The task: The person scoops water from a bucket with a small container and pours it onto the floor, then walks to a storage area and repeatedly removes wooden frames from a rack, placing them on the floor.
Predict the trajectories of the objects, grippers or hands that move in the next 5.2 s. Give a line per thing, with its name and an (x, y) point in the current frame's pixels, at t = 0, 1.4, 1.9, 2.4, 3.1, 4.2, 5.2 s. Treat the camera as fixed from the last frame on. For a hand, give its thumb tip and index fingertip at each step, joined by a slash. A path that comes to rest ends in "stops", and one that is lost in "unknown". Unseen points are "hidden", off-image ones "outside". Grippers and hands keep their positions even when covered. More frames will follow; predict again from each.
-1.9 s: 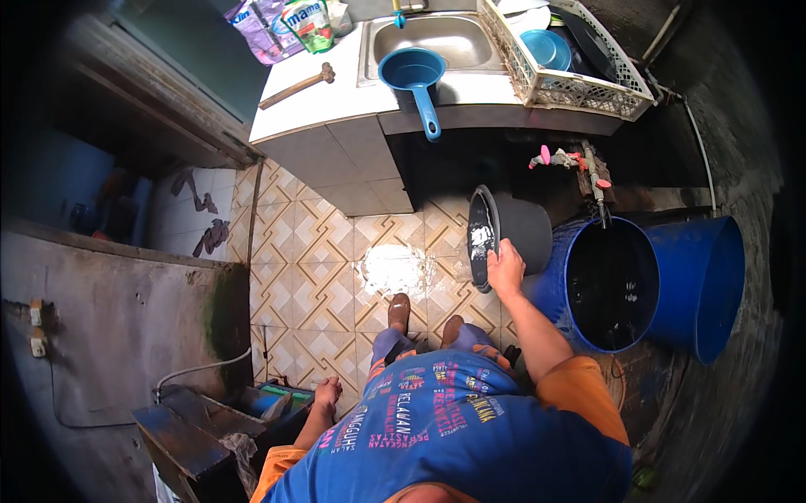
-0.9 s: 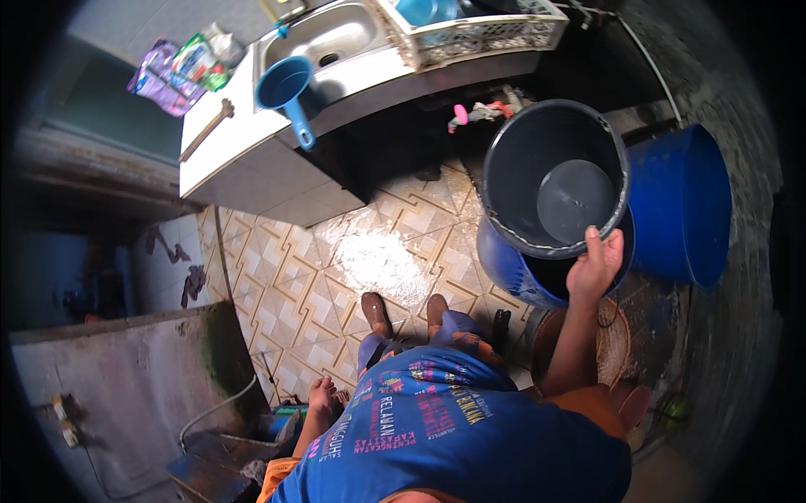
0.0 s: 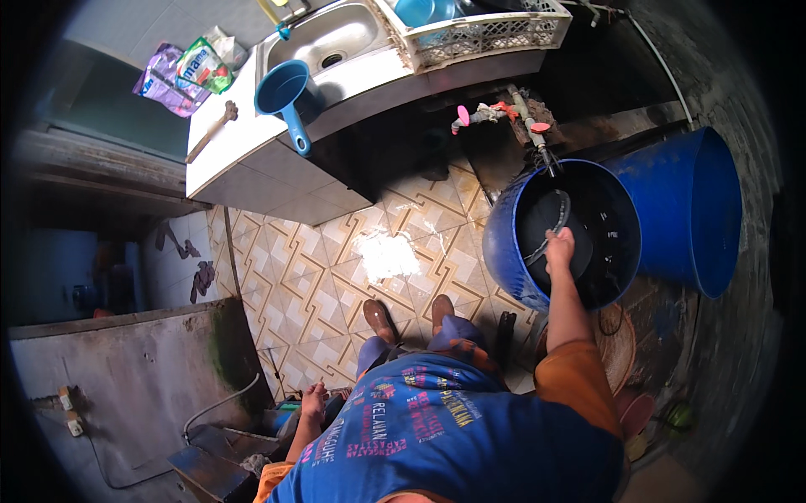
black plastic bucket: (558, 233) (304, 308) (257, 306) (287, 299) (390, 289) (307, 357) (404, 286)
left hand: (321, 381)/(325, 382) (332, 420)/(337, 424) (368, 454)/(376, 455) (356, 444)/(363, 443) (363, 443)/(369, 444) (327, 457)/(331, 459) (324, 400)/(327, 402)
right hand: (550, 230)/(556, 237) (321, 288)/(331, 288) (252, 299)/(257, 297) (281, 290)/(289, 288) (394, 277)/(405, 281) (346, 337)/(345, 340) (467, 309)/(471, 330)

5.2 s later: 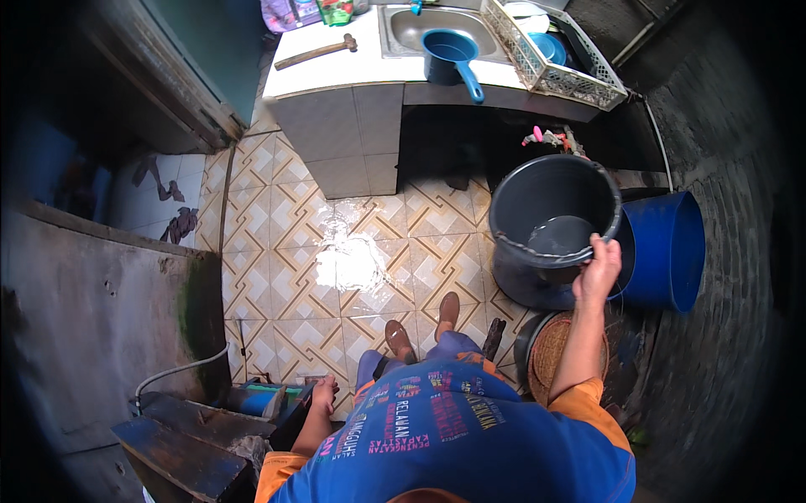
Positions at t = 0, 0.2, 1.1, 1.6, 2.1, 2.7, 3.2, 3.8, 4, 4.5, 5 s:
black plastic bucket: (555, 214) (608, 219) (656, 200) (673, 183) (654, 156) (629, 162) (618, 166) stops
left hand: (332, 375)/(334, 379) (335, 357)/(336, 362) (383, 306)/(379, 312) (398, 235)/(393, 241) (386, 217)/(381, 225) (377, 212)/(372, 220) (377, 209)/(371, 219) (396, 200)/(387, 207) (425, 199)/(414, 199) (435, 204)/(422, 212) (446, 210)/(431, 216)
right hand: (596, 234)/(600, 247) (649, 244)/(648, 258) (680, 235)/(680, 239) (689, 220)/(689, 227) (669, 187)/(670, 190) (637, 181)/(637, 182) (620, 189)/(619, 189) (626, 197)/(619, 203) (596, 231)/(590, 233) (548, 277)/(543, 279) (544, 286)/(538, 282)

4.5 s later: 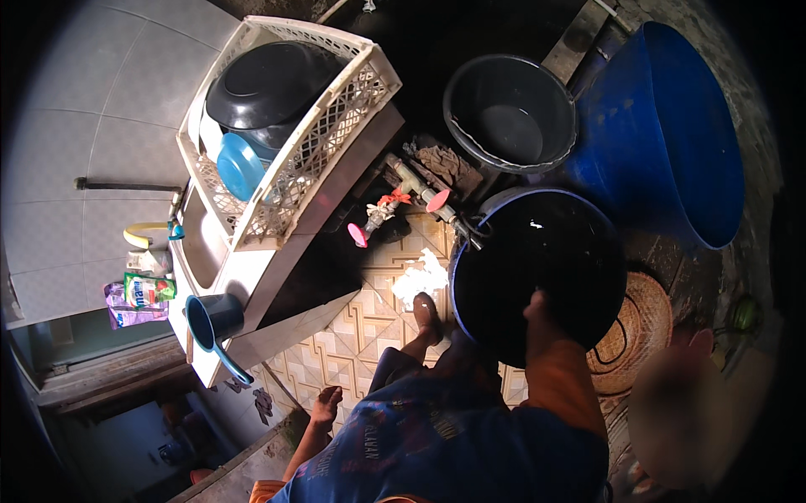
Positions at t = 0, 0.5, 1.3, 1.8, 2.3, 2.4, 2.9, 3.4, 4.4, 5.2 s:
left hand: (338, 390)/(341, 391) (348, 390)/(349, 389) (376, 295)/(391, 293) (351, 314)/(356, 309) (342, 363)/(323, 342) (337, 369)/(314, 348) (371, 348)/(373, 338) (359, 379)/(355, 358) (388, 417)/(387, 388) (349, 410)/(340, 406)
right hand: (537, 286)/(534, 288) (544, 287)/(535, 285) (361, 325)/(363, 320) (353, 329)/(357, 312) (319, 310)/(326, 320) (310, 308)/(310, 317) (298, 407)/(302, 396) (315, 362)/(334, 352) (356, 282)/(360, 284) (536, 284)/(535, 287)

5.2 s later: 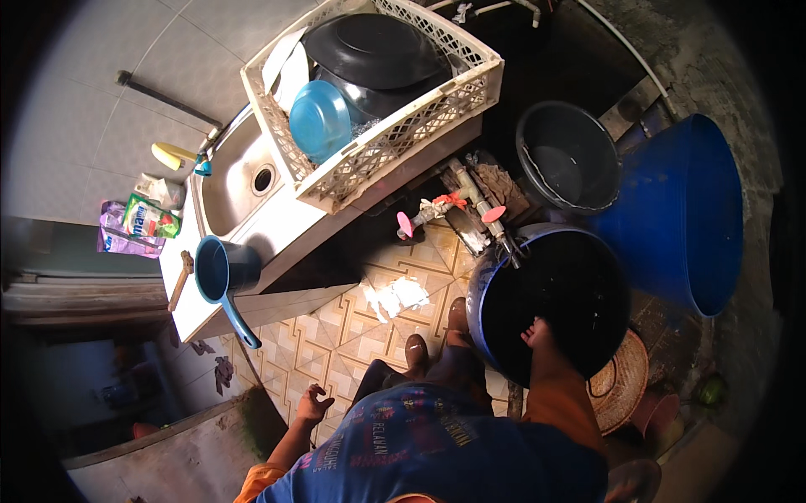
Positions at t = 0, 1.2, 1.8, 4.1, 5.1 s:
blue water dipper with handle: (224, 272) (216, 271) (358, 307) (416, 282) hidden
left hand: (334, 400)/(323, 394) (237, 330)/(263, 319) (337, 392)/(349, 383) (292, 395)/(296, 395) (295, 367)/(298, 362)
right hand: (536, 317)/(533, 320) (566, 290)/(577, 282) (344, 366)/(341, 357) (424, 290)/(424, 290) (437, 366)/(441, 367)

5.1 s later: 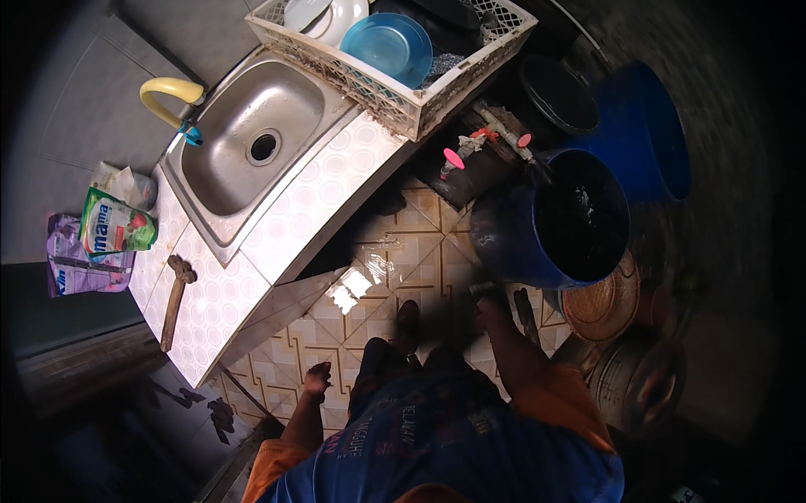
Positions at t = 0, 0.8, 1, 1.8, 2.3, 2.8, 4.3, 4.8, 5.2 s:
blue water dipper with handle: hidden (513, 242) (567, 226) (515, 194) (584, 300) (488, 449) (546, 327) (598, 248) (563, 214)
left hand: (333, 369)/(330, 363) (331, 355)/(330, 353) (330, 346)/(329, 343) (360, 328)/(353, 322) (361, 292)/(359, 289) (371, 311)/(368, 308) (345, 390)/(340, 384) (364, 351)/(359, 348) (383, 317)/(380, 317)
right hand: (476, 311)/(480, 311) (502, 315)/(515, 298) (548, 274)/(562, 263) (558, 230)/(559, 227) (593, 383)/(596, 370) (489, 467)/(488, 465) (538, 395)/(544, 386) (616, 352)/(620, 334) (517, 385)/(530, 376)

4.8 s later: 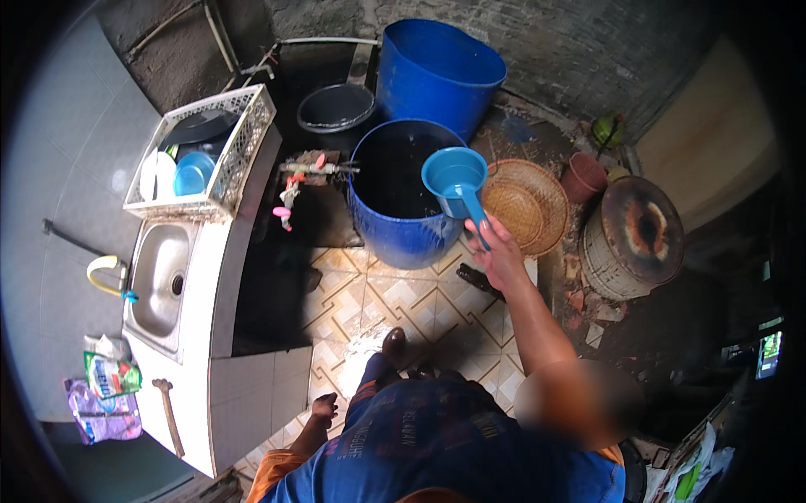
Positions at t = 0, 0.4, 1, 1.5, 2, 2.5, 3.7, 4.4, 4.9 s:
blue water dipper with handle: (456, 180) (411, 182) (411, 182) (411, 182) (411, 182) hidden hidden hidden hidden
left hand: (336, 393)/(336, 395) (332, 358)/(334, 361) (376, 311)/(373, 314) (453, 332)/(457, 335) (540, 346)/(545, 329) (598, 341)/(601, 331) (640, 325)/(637, 323) (665, 320)/(655, 319) (683, 305)/(677, 309)
right hand: (483, 228)/(483, 214) (471, 334)/(481, 318) (469, 425)/(463, 435) (502, 421)/(491, 426) (518, 431)/(505, 433) (575, 418)/(561, 422) (628, 426)/(617, 429) (660, 398)/(650, 403) (684, 373)/(676, 378)

